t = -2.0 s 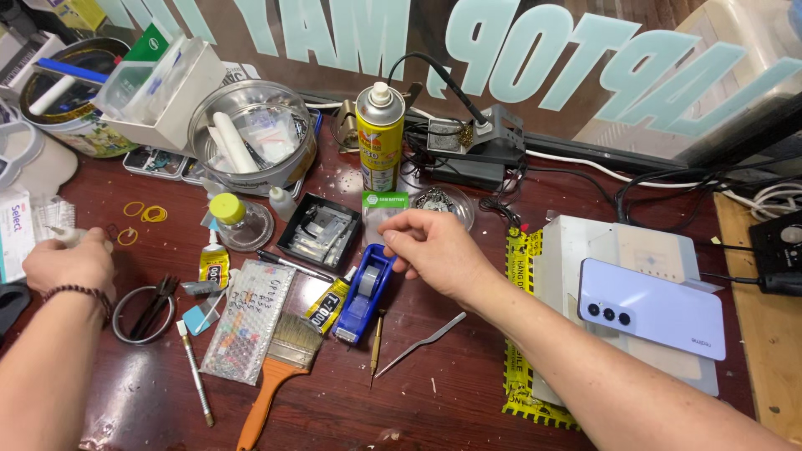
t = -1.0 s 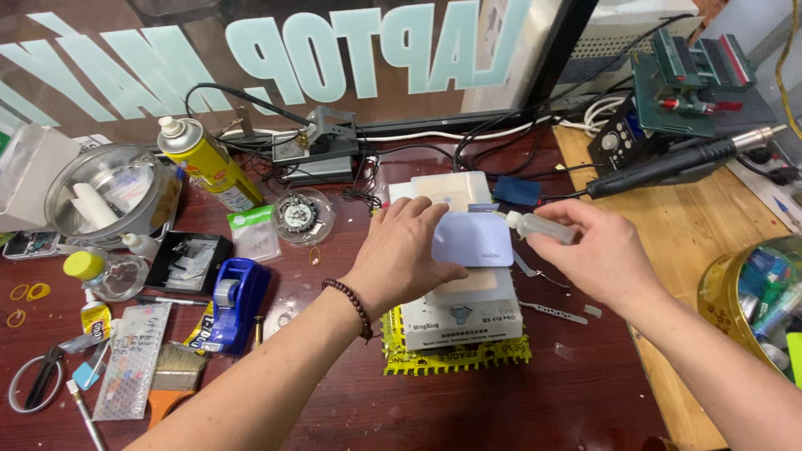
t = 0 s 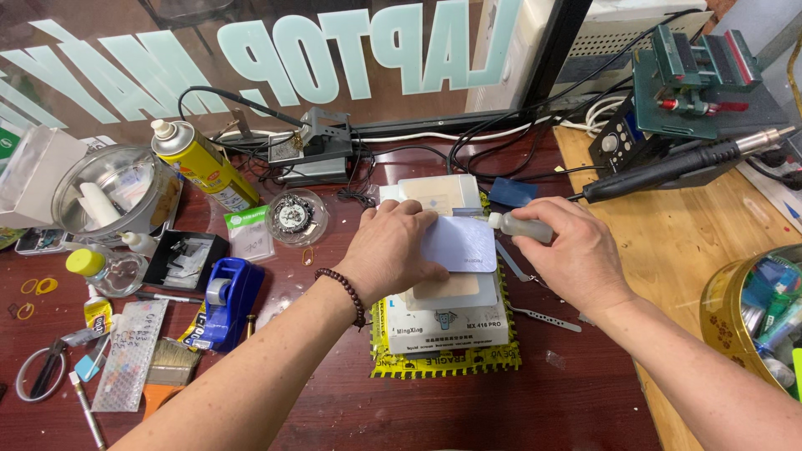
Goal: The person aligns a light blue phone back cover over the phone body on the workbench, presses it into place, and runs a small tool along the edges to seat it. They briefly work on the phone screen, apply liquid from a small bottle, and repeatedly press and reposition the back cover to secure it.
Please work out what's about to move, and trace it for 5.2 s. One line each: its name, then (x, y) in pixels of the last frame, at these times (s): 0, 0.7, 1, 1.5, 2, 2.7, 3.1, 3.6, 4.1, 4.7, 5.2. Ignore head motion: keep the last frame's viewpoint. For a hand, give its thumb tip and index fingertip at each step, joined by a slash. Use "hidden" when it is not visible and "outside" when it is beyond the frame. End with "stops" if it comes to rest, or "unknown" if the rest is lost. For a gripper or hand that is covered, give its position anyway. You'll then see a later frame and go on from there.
small translucent dropper bottle: (524, 228) (568, 254) (548, 260) (540, 264) stops
thin metal razor blade: (467, 212) (467, 212) (467, 212) (467, 209) (460, 215) (438, 212) (421, 214) (406, 212) (387, 209) (444, 210) (467, 209)
left hand: (443, 279)/(432, 223) (424, 242)/(411, 217) (387, 241)/(371, 221) (429, 279)/(388, 204) (425, 256)/(390, 227) (424, 256)/(387, 221) (414, 243)/(398, 232) (416, 241)/(400, 229) (415, 238)/(400, 226) (413, 238)/(394, 222) (415, 238)/(400, 226)
right hand: (520, 237)/(519, 216) (554, 266)/(565, 248) (533, 275)/(550, 239) (476, 215)/(471, 201) (470, 218)/(466, 209) (443, 214)/(442, 204) (431, 216)/(430, 213) (413, 217)/(415, 211) (395, 212)/(398, 207) (453, 212)/(454, 207) (478, 212)/(479, 207)

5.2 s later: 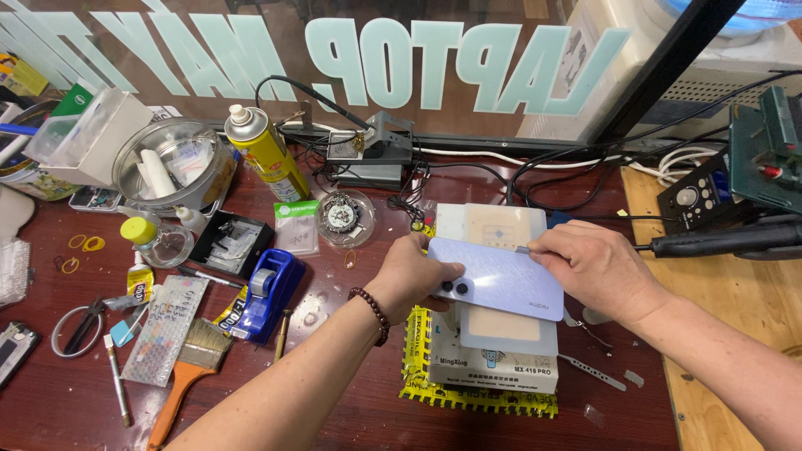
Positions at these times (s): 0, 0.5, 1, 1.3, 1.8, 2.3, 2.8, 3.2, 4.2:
thin metal razor blade: (525, 249) (528, 250) (501, 246) (502, 244) (497, 244) stops
left hand: (464, 268)/(448, 252) (463, 268)/(445, 247) (468, 269)/(452, 254) (469, 268)/(452, 256) (468, 269)/(453, 256) (467, 270)/(448, 258) (467, 273)/(446, 243) (469, 272)/(453, 249) (471, 267)/(464, 254)
right hand: (538, 255)/(539, 250) (540, 261)/(536, 241) (513, 252)/(513, 244) (515, 253)/(513, 245) (509, 253)/(511, 244) (506, 250)/(509, 246) stops

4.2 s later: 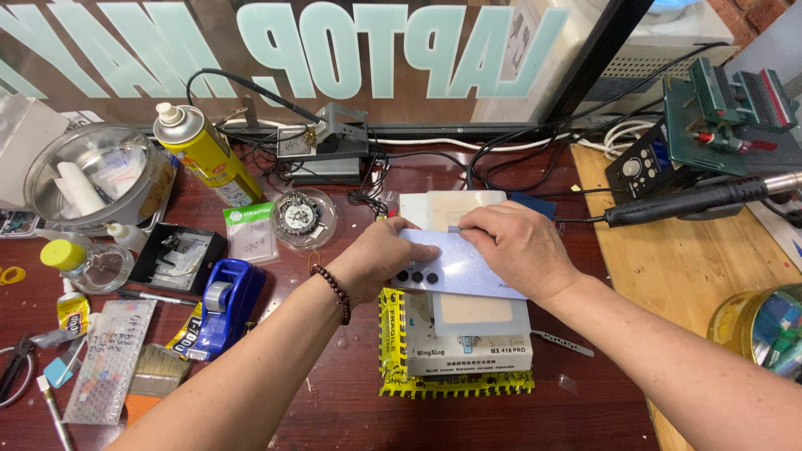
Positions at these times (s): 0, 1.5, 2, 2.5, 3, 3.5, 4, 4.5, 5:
thin metal razor blade: (456, 231) (433, 226) (429, 223) (427, 223) (427, 221) (436, 224) (475, 229) (488, 232) (488, 233)
left hand: (437, 253)/(429, 241) (439, 251)/(428, 241) (438, 249)/(426, 238) (438, 248)/(427, 238) (437, 249)/(421, 229) (454, 280)/(432, 220) (454, 283)/(431, 215) (455, 284)/(431, 217) (472, 302)/(452, 246)
right hand: (467, 234)/(466, 228) (442, 231)/(445, 228) (436, 228)/(439, 222) (438, 229)/(443, 224) (438, 227)/(443, 221) (451, 230)/(446, 221) (489, 235)/(484, 227) (504, 238)/(497, 228) (504, 239)/(496, 230)

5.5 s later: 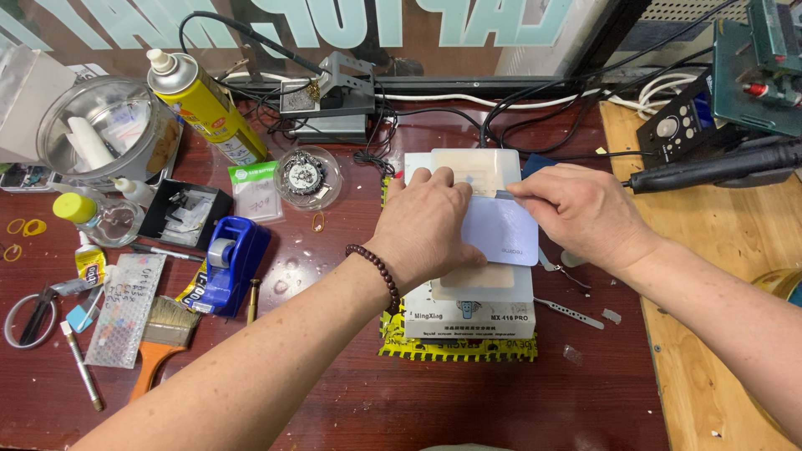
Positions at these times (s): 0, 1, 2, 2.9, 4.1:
left hand: (479, 266)/(459, 204) (478, 268)/(463, 207) (475, 277)/(463, 206) (464, 269)/(447, 208) (462, 275)/(447, 209)
right hand: (526, 200)/(516, 190) (516, 197)/(511, 187) (518, 202)/(516, 191) (516, 200)/(513, 188) (501, 201)/(499, 189)

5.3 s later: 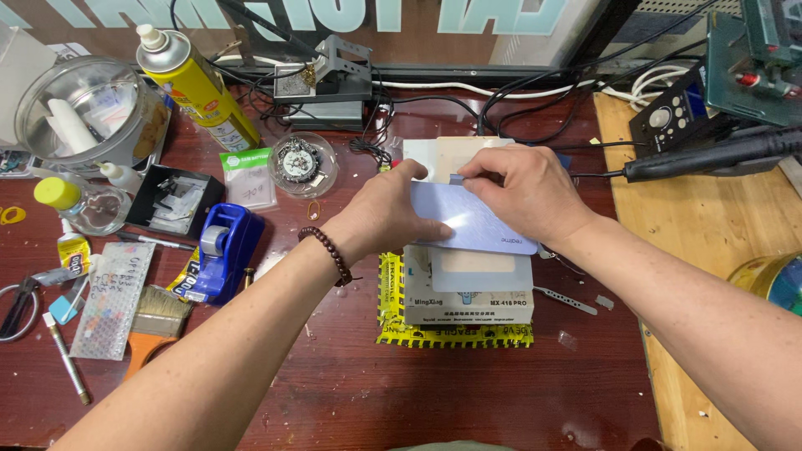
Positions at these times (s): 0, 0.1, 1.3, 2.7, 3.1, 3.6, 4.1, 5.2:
light blue smartphone: (467, 218) (465, 218) (462, 218) (451, 214) (461, 215) (456, 219) (454, 218) (476, 221)
thin metal razor blade: (459, 179) (459, 181) (443, 176) (433, 176) (428, 172) (418, 176) (419, 175) (503, 188)
left hand: (446, 240)/(418, 176) (443, 239)/(416, 181) (446, 239)/(418, 182) (434, 203)/(420, 204) (433, 203)/(416, 203) (434, 204)/(417, 204) (434, 204)/(419, 203) (485, 251)/(461, 197)
right hand: (471, 189)/(469, 177) (471, 185)/(466, 176) (455, 183)/(453, 174) (445, 183)/(444, 176) (440, 177)/(439, 167) (427, 178)/(427, 173) (430, 180)/(432, 178) (522, 194)/(510, 180)

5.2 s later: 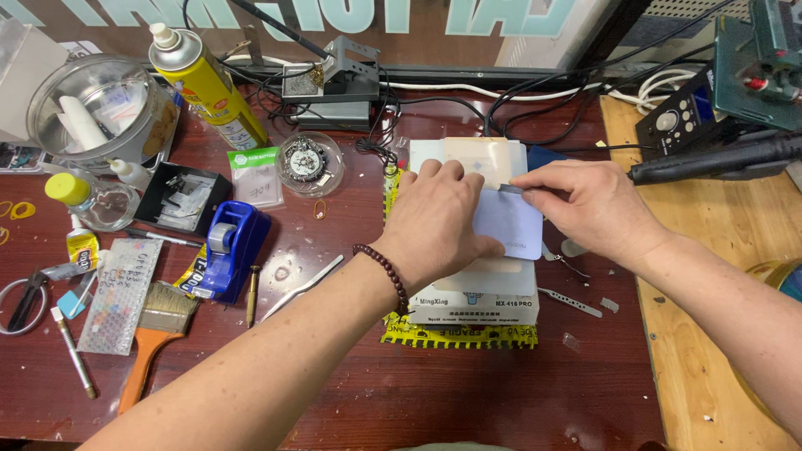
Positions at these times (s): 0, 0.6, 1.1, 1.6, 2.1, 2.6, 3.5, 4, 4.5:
light blue smartphone: (484, 222) (480, 221) (478, 221) (476, 222) (477, 222) (474, 224) (476, 224) (479, 221) (465, 210)
thin metal razor blade: (511, 189) (507, 189) (511, 188) (503, 190) (487, 187) (589, 206) (493, 180) (489, 177) (530, 202)
left hand: (493, 252)/(469, 198) (490, 263)/(471, 206) (490, 263)/(470, 203) (489, 263)/(471, 201) (491, 265)/(466, 198) (495, 226)/(478, 193) (424, 182)/(421, 197) (429, 213)/(425, 218) (398, 166)/(411, 179)
right hand: (530, 196)/(518, 182) (525, 195)/(518, 184) (528, 192)/(525, 181) (518, 194)/(515, 187) (501, 187)/(498, 179) (595, 220)/(594, 213) (503, 190)/(505, 178) (501, 185)/(503, 173) (541, 213)/(539, 210)

